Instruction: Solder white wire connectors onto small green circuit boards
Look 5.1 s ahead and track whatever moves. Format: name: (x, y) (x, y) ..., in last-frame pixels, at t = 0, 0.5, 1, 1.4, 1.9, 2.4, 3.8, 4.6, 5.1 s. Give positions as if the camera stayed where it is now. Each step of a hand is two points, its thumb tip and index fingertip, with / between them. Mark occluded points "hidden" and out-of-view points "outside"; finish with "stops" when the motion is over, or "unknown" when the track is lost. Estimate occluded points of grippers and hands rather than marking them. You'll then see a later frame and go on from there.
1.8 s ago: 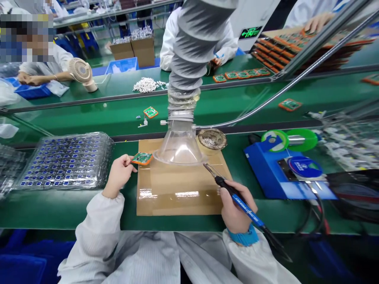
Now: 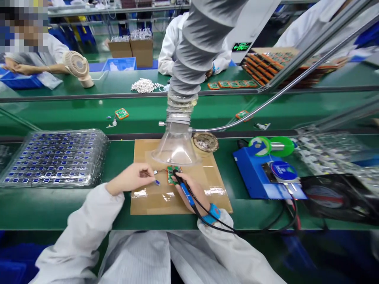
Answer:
blue soldering iron: (185, 190) (189, 185) (190, 184) (190, 185) (189, 186) (198, 188) (203, 194) (203, 196) (241, 191)
small blue component: (157, 182) (171, 179) (172, 179) hidden hidden hidden hidden hidden hidden
left hand: (157, 180)/(153, 181) (175, 183)/(170, 185) (174, 181)/(171, 184) (174, 182)/(171, 185) (170, 176)/(170, 181) (163, 174)/(164, 180) (164, 172)/(166, 174) stops
right hand: (176, 185)/(174, 174) (174, 182)/(180, 172) (176, 179)/(181, 172) (176, 180)/(180, 172) (175, 180)/(178, 173) (184, 181)/(186, 172) (190, 188)/(190, 186) (190, 190)/(190, 187) (231, 182)/(233, 180)

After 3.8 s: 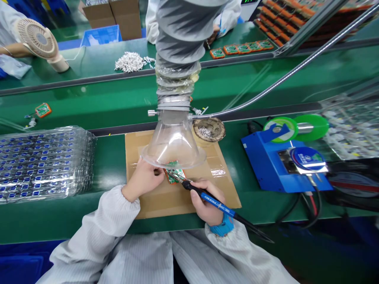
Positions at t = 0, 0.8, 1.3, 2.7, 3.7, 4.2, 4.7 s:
blue soldering iron: (207, 197) (207, 199) (255, 193) (243, 176) (183, 200) (189, 196) (189, 194)
green circuit board in orange case: (175, 173) (174, 172) (176, 176) (25, 107) stops
green circuit board in orange case: (246, 88) (246, 88) (246, 88) (128, 132) (161, 184) (165, 180) (162, 178)
small blue component: hidden hidden hidden hidden hidden (131, 197) (166, 186)
left hand: (161, 171)/(163, 173) (160, 171)/(162, 174) (159, 173)/(162, 176) (130, 138)/(129, 141) (38, 157)/(42, 154) (124, 193)/(121, 196) (167, 188)/(167, 193)
right hand: (191, 190)/(191, 187) (191, 192)/(191, 189) (242, 181)/(243, 177) (234, 168)/(233, 162) (171, 196)/(169, 180) (179, 189)/(178, 175) (168, 188)/(175, 176)

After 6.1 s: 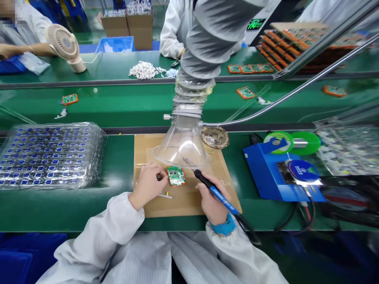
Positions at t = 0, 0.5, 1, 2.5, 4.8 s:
blue soldering iron: (216, 192) (212, 198) (207, 202) (223, 199) (234, 190)
green circuit board in orange case: (176, 175) (176, 177) (176, 176) (176, 176) (61, 111)
green circuit board in orange case: (245, 93) (245, 93) (245, 93) (245, 93) (172, 111)
left hand: (163, 175)/(164, 181) (163, 175)/(163, 180) (163, 175)/(164, 180) (163, 175)/(163, 180) (152, 124)/(151, 128)
right hand: (197, 182)/(199, 176) (193, 190)/(193, 187) (191, 191)/(192, 191) (209, 189)/(208, 188) (220, 177)/(223, 172)

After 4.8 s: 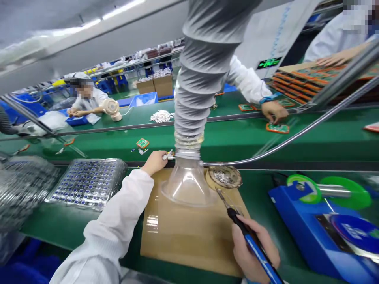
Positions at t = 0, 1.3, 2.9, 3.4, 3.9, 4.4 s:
blue soldering iron: (251, 243) hidden hidden (212, 242) (214, 239) (213, 238)
green circuit board in orange case: (172, 155) hidden hidden (189, 214) (188, 211) (188, 210)
small blue component: hidden hidden (192, 242) (190, 231) (189, 221) (190, 223)
left hand: (165, 160)/(165, 163) (122, 205)/(130, 203) (199, 241)/(194, 236) (193, 231)/(189, 231) (188, 222)/(190, 225) (188, 221)/(190, 225)

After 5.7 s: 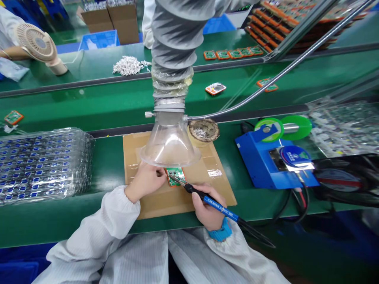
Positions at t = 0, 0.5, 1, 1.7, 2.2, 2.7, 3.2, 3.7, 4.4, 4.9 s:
blue soldering iron: (210, 202) (209, 203) (209, 205) (209, 206) (248, 177) (243, 174) (239, 176) (238, 175) (202, 200) (177, 192)
green circuit board in orange case: (175, 175) (175, 176) (176, 176) (176, 176) (176, 176) (148, 176) (113, 156) (47, 118) stops
green circuit board in orange case: (216, 88) (216, 88) (216, 88) (216, 88) hidden hidden hidden hidden (162, 183) (161, 181)
left hand: (161, 175)/(163, 180) (162, 175)/(163, 180) (162, 175)/(163, 180) (161, 175)/(162, 180) (160, 175)/(162, 179) (140, 165)/(135, 170) unknown
right hand: (192, 192)/(192, 189) (191, 193)/(191, 191) (191, 193)/(191, 191) (192, 194)/(191, 193) (232, 164)/(234, 157) (231, 163)/(231, 156) (224, 163)/(224, 157) (224, 165)/(225, 159) (186, 188)/(188, 177) (168, 192)/(168, 177)

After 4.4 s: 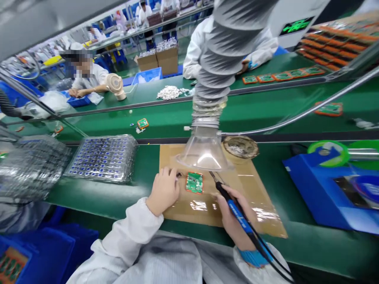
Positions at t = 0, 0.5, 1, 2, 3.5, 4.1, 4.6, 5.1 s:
blue soldering iron: (235, 210) (207, 199) (216, 201) (228, 206) (248, 210) (236, 209) (233, 212) (234, 213)
green circuit board in orange case: (194, 182) (192, 184) (197, 183) (207, 178) stops
left hand: (175, 182)/(178, 174) (104, 158)/(107, 155) (108, 158)/(108, 159) (197, 197)/(198, 202) (190, 180)/(190, 187) stops
right hand: (217, 195)/(220, 186) (197, 197)/(198, 183) (204, 193)/(206, 181) (203, 194)/(210, 186) (227, 199)/(225, 195) (218, 197)/(218, 194) (216, 200)/(216, 197) (217, 200)/(217, 197)

